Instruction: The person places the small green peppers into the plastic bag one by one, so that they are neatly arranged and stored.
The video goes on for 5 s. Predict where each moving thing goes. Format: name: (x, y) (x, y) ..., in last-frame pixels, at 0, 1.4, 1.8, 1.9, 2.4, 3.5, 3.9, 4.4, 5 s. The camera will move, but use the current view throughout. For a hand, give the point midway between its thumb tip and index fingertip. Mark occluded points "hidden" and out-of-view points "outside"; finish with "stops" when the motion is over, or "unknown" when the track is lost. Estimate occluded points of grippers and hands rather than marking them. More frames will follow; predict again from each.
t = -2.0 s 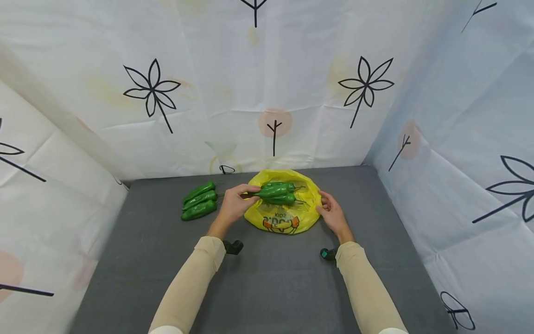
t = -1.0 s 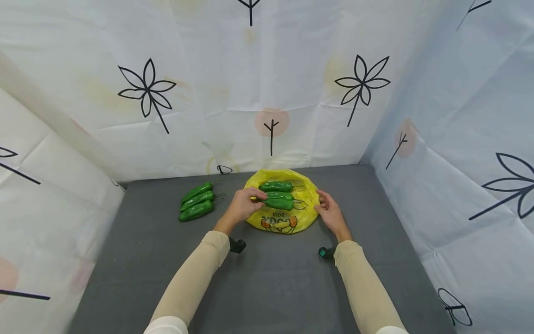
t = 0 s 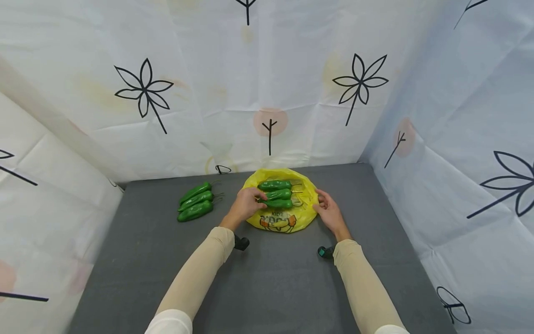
left hand: (266, 205) (259, 189) (253, 189) (251, 190) (240, 191) (212, 197) (202, 200) (194, 207) (195, 210)

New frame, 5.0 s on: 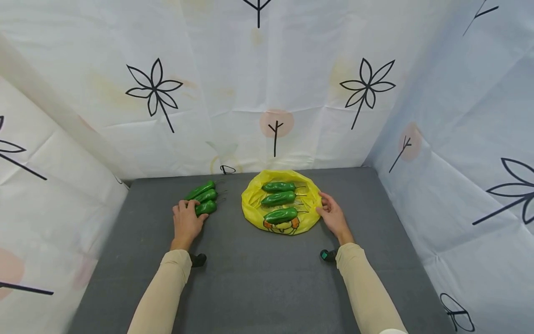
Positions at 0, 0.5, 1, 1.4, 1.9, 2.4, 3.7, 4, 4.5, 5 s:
small green pepper: (199, 210) (197, 205) (197, 198) (204, 191) (212, 186) (225, 184) (269, 183) (278, 189) (284, 196) (283, 203)
left hand: (200, 209) (195, 205) (194, 197) (202, 191) (208, 184) (223, 183) (265, 185) (273, 190) (280, 197) (280, 204)

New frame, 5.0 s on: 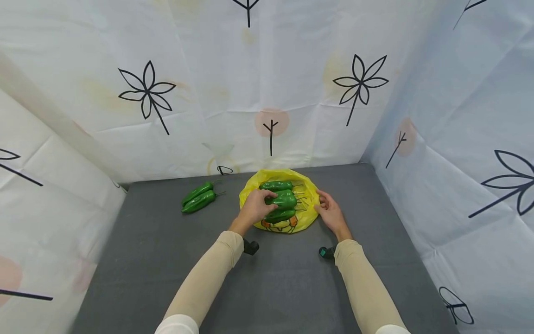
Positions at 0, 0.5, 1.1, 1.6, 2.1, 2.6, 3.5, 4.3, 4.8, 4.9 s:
left hand: (277, 203) (277, 205) (277, 203) (276, 197) (263, 189) (251, 189) (223, 191) (204, 196) (196, 202) (197, 202)

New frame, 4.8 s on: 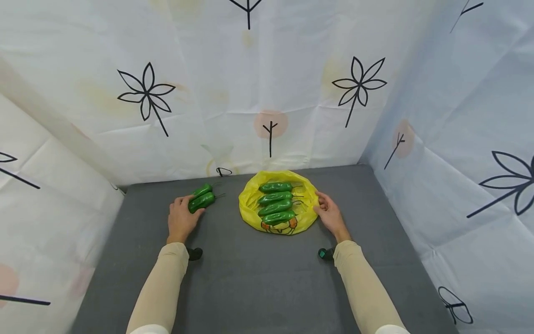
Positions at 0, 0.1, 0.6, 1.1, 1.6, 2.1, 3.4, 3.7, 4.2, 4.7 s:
small green pepper: (200, 202) (201, 202) (202, 203) (202, 203) (206, 195) (214, 192) (245, 180) (253, 179) (266, 180) (275, 185)
left hand: (195, 203) (196, 204) (198, 206) (197, 205) (203, 197) (209, 194) (241, 181) (250, 180) (263, 182) (272, 185)

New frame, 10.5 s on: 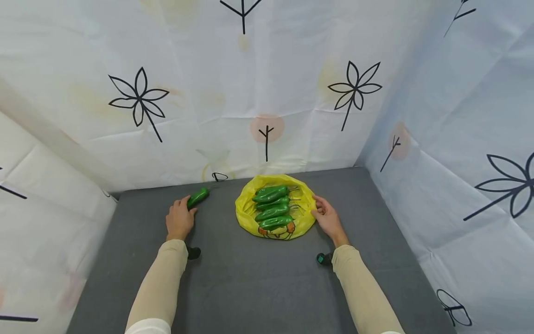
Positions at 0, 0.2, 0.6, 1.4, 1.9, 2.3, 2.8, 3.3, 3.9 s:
small green pepper: (195, 199) (196, 200) (198, 201) (208, 192) (221, 187) (235, 186) (251, 187) (265, 191) (275, 201)
left hand: (189, 202) (190, 203) (190, 204) (201, 195) (215, 191) (228, 192) (244, 192) (258, 195) (269, 206)

